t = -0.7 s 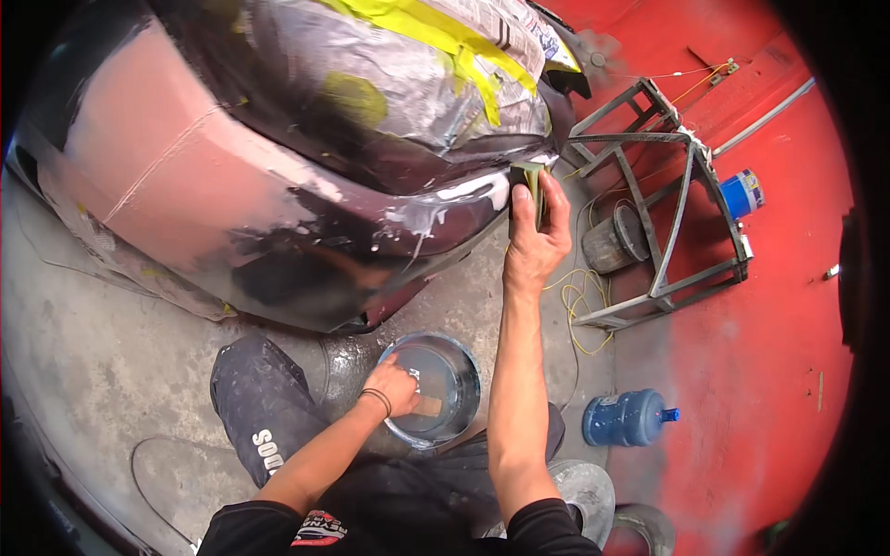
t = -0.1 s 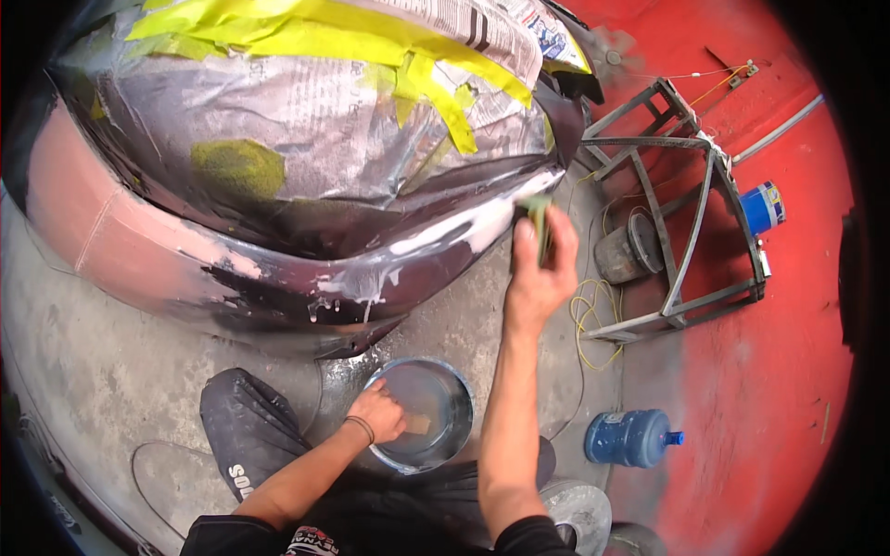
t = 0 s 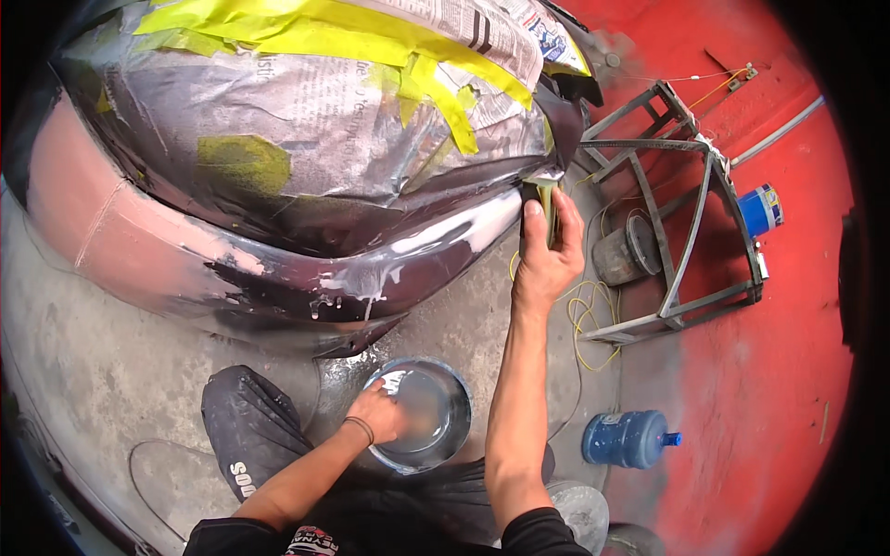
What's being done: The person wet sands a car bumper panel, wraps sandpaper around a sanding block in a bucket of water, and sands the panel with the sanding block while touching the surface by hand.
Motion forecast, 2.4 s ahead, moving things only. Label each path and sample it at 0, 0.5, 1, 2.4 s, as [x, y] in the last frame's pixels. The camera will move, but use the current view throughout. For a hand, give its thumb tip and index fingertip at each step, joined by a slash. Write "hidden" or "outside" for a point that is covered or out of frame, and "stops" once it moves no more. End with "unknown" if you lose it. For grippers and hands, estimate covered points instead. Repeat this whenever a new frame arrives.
green sandpaper-wrapped sanding block: [542, 208] [539, 216] [523, 230] [512, 239]
right hand: [522, 217]/[547, 201] [527, 210]/[549, 193] [524, 222]/[543, 206] [498, 247]/[526, 228]

